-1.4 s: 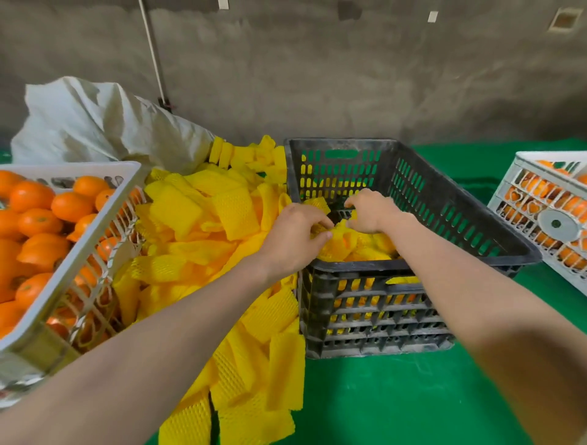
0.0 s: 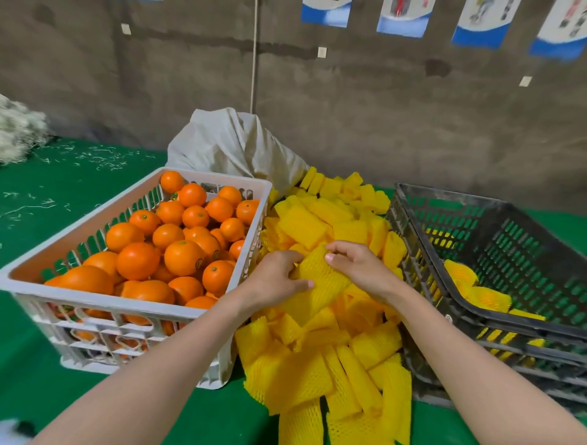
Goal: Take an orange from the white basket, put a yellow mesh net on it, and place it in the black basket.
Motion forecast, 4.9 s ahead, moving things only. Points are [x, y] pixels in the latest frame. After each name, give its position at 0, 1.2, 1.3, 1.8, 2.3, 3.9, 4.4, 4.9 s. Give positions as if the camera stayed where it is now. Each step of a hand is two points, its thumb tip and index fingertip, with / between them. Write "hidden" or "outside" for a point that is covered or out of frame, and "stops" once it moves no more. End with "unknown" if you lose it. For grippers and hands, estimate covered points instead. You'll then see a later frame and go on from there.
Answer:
orange: [218, 276] [221, 271] [221, 268] [255, 227] [288, 249] [303, 256] [312, 261] [308, 258]
yellow mesh net: [315, 283] [265, 263] [265, 272] [292, 273] [309, 261] [306, 261] [312, 259] [307, 259]
left hand: [315, 282]/[310, 268] [218, 290]/[234, 253] [222, 288]/[233, 249] [266, 225]/[263, 217] [282, 228]/[290, 224] [277, 217]/[277, 246] [287, 222]/[288, 250] [300, 226]/[326, 249]
right hand: [324, 257]/[317, 249] [285, 240]/[274, 241] [283, 245]/[273, 246] [282, 242]/[272, 242] [313, 231]/[305, 227] unknown

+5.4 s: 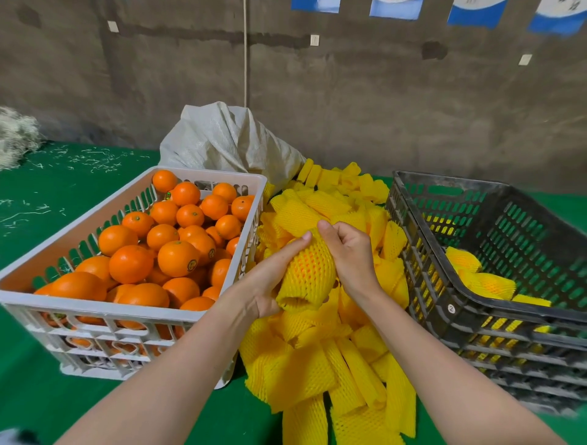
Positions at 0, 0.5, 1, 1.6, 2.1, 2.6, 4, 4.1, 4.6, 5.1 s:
orange: [309, 271] [329, 263] [446, 222] [467, 284] [486, 284] stops
yellow mesh net: [307, 273] [328, 263] [446, 219] [459, 283] [486, 284] stops
orange: [178, 258] [178, 258] [178, 258] [178, 258] [178, 258] [178, 258] [281, 235] [289, 235] [303, 238] [313, 248]
yellow mesh net: [301, 375] [301, 375] [301, 375] [301, 375] [301, 375] [295, 380] [335, 275] [337, 278] [327, 299] [344, 274]
left hand: [317, 238]/[330, 262] [321, 228]/[313, 232] [398, 219]/[403, 210] [468, 265]/[472, 266] [420, 256]/[423, 254] [255, 228]/[262, 231] [291, 254]/[280, 220] [297, 246]/[290, 222] [305, 231]/[302, 215] [328, 249]/[320, 223]
right hand: [317, 221]/[315, 242] [310, 271]/[321, 228] [406, 225]/[423, 198] [472, 296]/[449, 275] [432, 221]/[429, 214] [296, 365]/[322, 348] [324, 236]/[303, 222] [323, 238]/[308, 228] [321, 259]/[311, 245] [346, 234]/[339, 220]

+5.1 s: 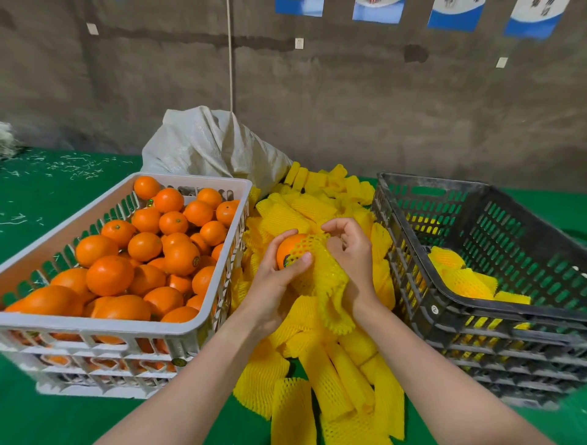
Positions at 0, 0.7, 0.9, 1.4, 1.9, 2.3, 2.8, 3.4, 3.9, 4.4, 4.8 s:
orange: [295, 254] [301, 263] [302, 262] [313, 262] [312, 261] [315, 264] [310, 267] [317, 278] [319, 281] [375, 257] [504, 214]
yellow mesh net: [327, 280] [310, 267] [309, 265] [314, 263] [313, 262] [314, 264] [310, 264] [316, 281] [319, 281] [374, 256] [499, 211]
left hand: [310, 255]/[303, 229] [285, 236]/[308, 237] [281, 233]/[320, 239] [283, 226]/[297, 235] [282, 230]/[291, 238] [290, 226]/[301, 237] [286, 231]/[304, 246] [317, 248]/[329, 257] [321, 249]/[323, 251] [303, 202]/[331, 229] [408, 222]/[409, 212]
right hand: [329, 239]/[321, 226] [321, 212]/[332, 244] [327, 219]/[321, 246] [330, 223]/[301, 236] [323, 232]/[306, 239] [322, 235]/[308, 240] [323, 235]/[306, 232] [329, 227]/[340, 254] [327, 242]/[326, 226] [316, 273]/[349, 217] [427, 219]/[456, 188]

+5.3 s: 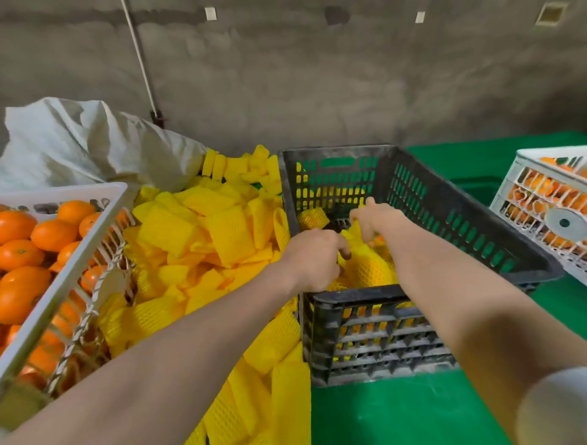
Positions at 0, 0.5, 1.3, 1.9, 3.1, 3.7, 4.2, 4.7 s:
orange: [22, 294] [22, 294] [22, 294] [16, 300] [82, 245] [129, 273] [124, 277] [146, 281]
yellow mesh net: [142, 319] [142, 319] [142, 319] [137, 280] [65, 330] [138, 293] [95, 313] [131, 288]
left hand: [341, 259]/[349, 247] [345, 250]/[348, 243] [97, 270]/[105, 269] outside [36, 240]/[45, 216] [62, 258]/[109, 242] [52, 243]/[103, 264] [53, 253]/[136, 252]
right hand: [374, 243]/[353, 219] [337, 239]/[326, 203] [157, 318]/[173, 309] [145, 270]/[139, 249] [26, 275]/[6, 278] [107, 240]/[110, 257] [86, 261]/[102, 258] [131, 234]/[130, 260]

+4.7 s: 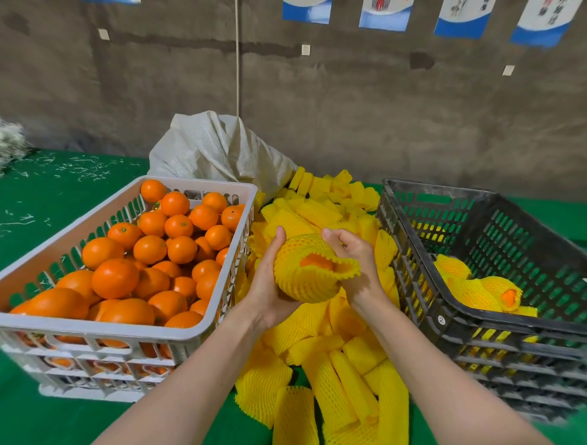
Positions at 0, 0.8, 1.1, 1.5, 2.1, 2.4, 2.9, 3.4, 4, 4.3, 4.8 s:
orange: [306, 266] [317, 263] [317, 270] [319, 266] [323, 278] [320, 289] [348, 263] [492, 215] [462, 290] [462, 290] hidden
yellow mesh net: [313, 268] [318, 264] [317, 269] [316, 265] [322, 281] [320, 291] [349, 266] [492, 217] [465, 290] [465, 290] hidden
left hand: [284, 230]/[325, 242] [282, 225]/[293, 239] [288, 227]/[300, 242] [299, 228]/[322, 263] [321, 251]/[335, 259] [325, 258]/[336, 266] [330, 221]/[336, 234] [437, 228]/[436, 213] [446, 260]/[458, 247] [443, 256]/[451, 244] [231, 229]/[229, 219]
right hand: [324, 227]/[321, 247] [330, 238]/[311, 238] [333, 241]/[313, 243] [329, 239]/[318, 235] [340, 233]/[348, 256] [332, 238]/[350, 254] [349, 258]/[355, 220] [455, 217]/[484, 181] [419, 260]/[417, 233] [429, 243]/[425, 234] [347, 237]/[344, 238]

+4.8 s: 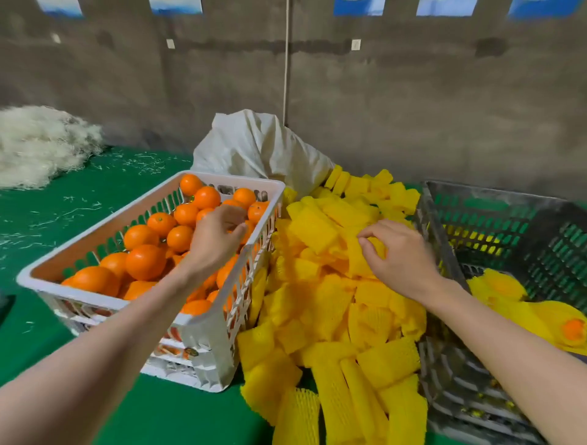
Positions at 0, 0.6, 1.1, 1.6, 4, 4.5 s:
orange: [146, 261] [153, 258] [179, 219] [288, 227] [328, 277] [336, 278]
yellow mesh net: [259, 347] [259, 347] [259, 344] [288, 309] [329, 280] [333, 279]
left hand: [245, 224]/[245, 214] [156, 269]/[155, 246] [188, 216]/[175, 191] [291, 225]/[293, 215] [301, 232]/[305, 262] [304, 234]/[307, 263]
right hand: [361, 240]/[359, 241] [261, 307]/[263, 296] [268, 337]/[273, 320] [293, 277]/[296, 263] [346, 235]/[319, 246] [350, 244]/[322, 254]

